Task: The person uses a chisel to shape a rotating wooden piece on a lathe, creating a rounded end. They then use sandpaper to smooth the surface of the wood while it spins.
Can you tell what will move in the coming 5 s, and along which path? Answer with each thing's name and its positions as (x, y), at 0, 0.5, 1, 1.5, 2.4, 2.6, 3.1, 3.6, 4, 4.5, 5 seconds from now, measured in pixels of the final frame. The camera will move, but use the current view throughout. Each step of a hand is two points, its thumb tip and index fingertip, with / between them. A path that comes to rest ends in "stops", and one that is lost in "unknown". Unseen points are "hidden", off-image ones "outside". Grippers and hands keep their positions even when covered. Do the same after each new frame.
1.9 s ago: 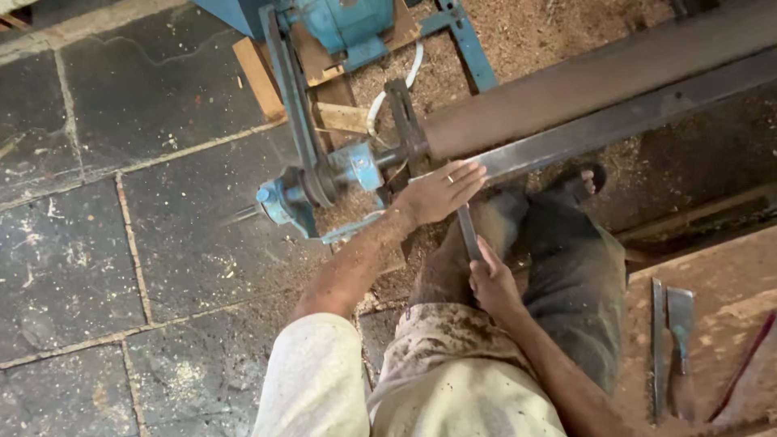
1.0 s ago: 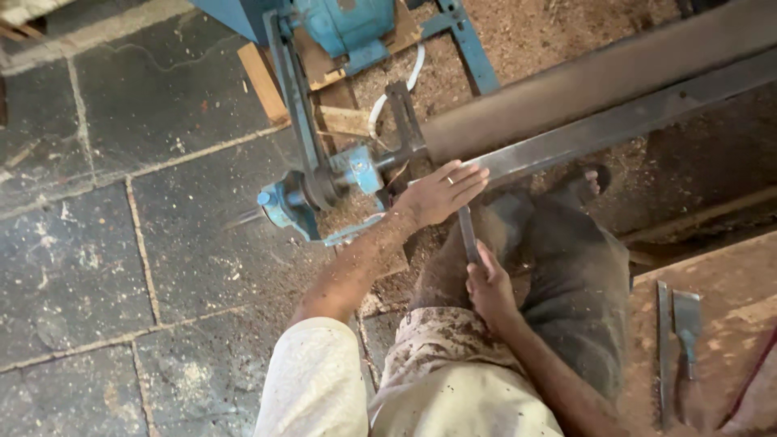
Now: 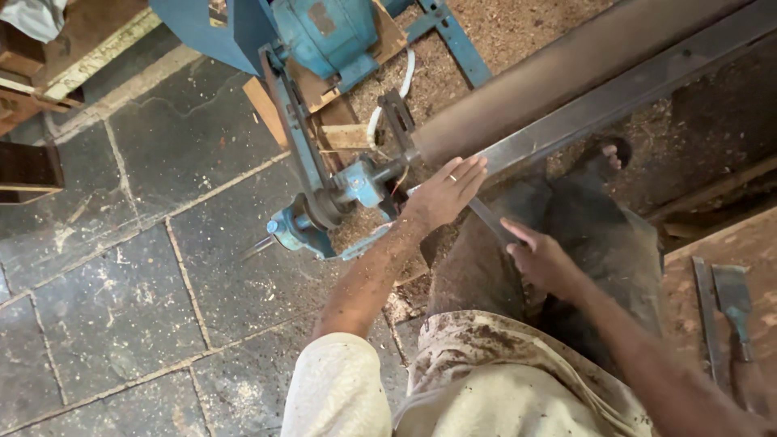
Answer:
long flat steel chisel: (490, 220) (475, 226) (485, 217) (479, 221) (491, 213) (491, 212) (473, 222) (476, 224) (481, 220) (482, 217) (475, 220)
right hand: (513, 249)/(505, 221) (481, 262)/(484, 235) (505, 236)/(499, 210) (489, 257)/(490, 229) (510, 244)/(502, 218) (511, 239)/(504, 213) (480, 259)/(484, 233) (483, 260)/(488, 232) (495, 246)/(494, 217) (497, 248)/(494, 221) (479, 254)/(484, 227)

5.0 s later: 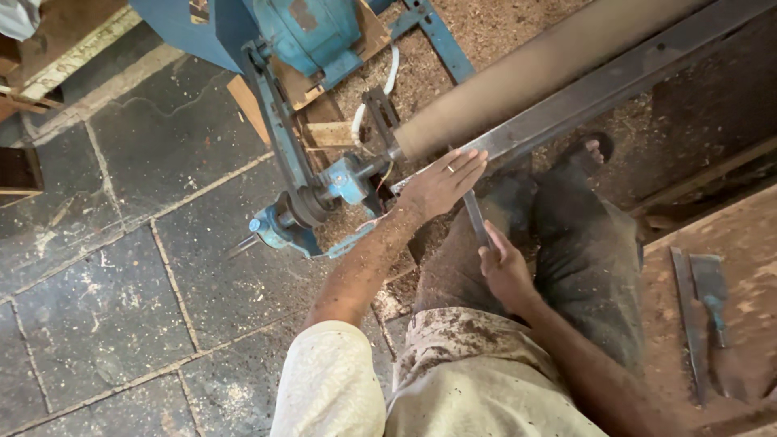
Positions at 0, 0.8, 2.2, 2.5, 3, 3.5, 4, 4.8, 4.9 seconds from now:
long flat steel chisel: (476, 217) (483, 214) (481, 209) (474, 211) (482, 208) stops
left hand: (460, 187)/(482, 160) (463, 187)/(479, 158) (463, 180)/(481, 151) (462, 180)/(481, 153) (466, 178)/(482, 150) (464, 180)/(476, 152) (465, 181)/(476, 151) (477, 175)/(489, 147) (475, 175)/(488, 148)
right hand: (481, 252)/(485, 224) (494, 250)/(495, 224) (492, 241)/(492, 215) (482, 248)/(484, 223) (487, 241)/(489, 213) (496, 242)/(493, 215) (507, 226)/(502, 200) (491, 238)/(494, 211) (495, 241)/(496, 213)

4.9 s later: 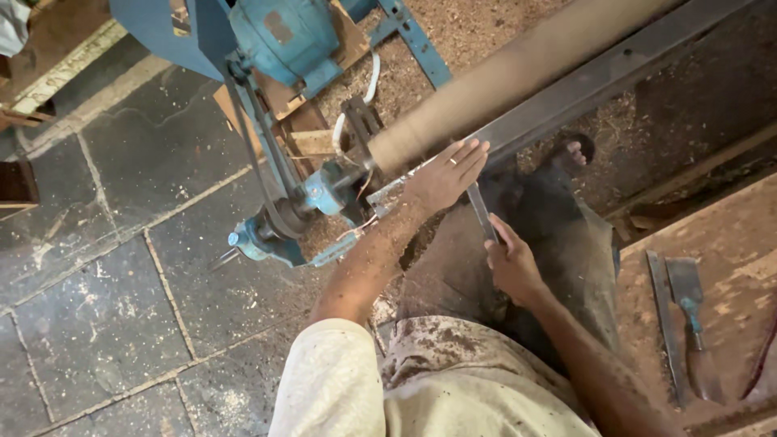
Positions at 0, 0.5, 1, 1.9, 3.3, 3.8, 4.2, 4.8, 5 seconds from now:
long flat steel chisel: (481, 211) (475, 208) (467, 214) (464, 216) (471, 225) (467, 218) (507, 214) (486, 236) (481, 234)
left hand: (469, 180)/(481, 154) (453, 182)/(460, 154) (455, 184)/(468, 158) (451, 187)/(463, 161) (463, 193)/(472, 167) (442, 192)/(451, 167) (447, 293)/(445, 268) (458, 209)/(492, 195) (460, 211)/(478, 189)
right hand: (488, 246)/(489, 218) (491, 236)/(485, 210) (473, 252)/(475, 224) (476, 253)/(474, 227) (476, 257)/(478, 230) (480, 243)/(474, 219) (506, 253)/(514, 228) (493, 276)/(498, 247) (485, 272)/(490, 244)

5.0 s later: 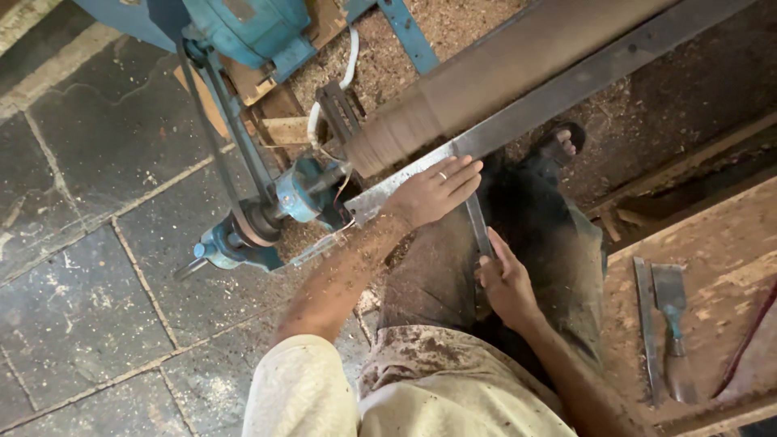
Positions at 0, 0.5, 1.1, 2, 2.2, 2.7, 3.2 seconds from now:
long flat steel chisel: (477, 222) (472, 217) (472, 210) (475, 199) (479, 201) (471, 208) (483, 206)
left hand: (455, 198)/(475, 175) (454, 191)/(471, 169) (453, 184)/(470, 160) (452, 177)/(462, 149) (453, 176)/(464, 150) (459, 178)/(471, 153) (462, 176)/(473, 151)
right hand: (481, 261)/(485, 231) (474, 254)/(479, 225) (476, 246)/(480, 217) (487, 234)/(485, 205) (488, 234)/(485, 204) (469, 242)/(472, 211) (488, 239)/(487, 209)

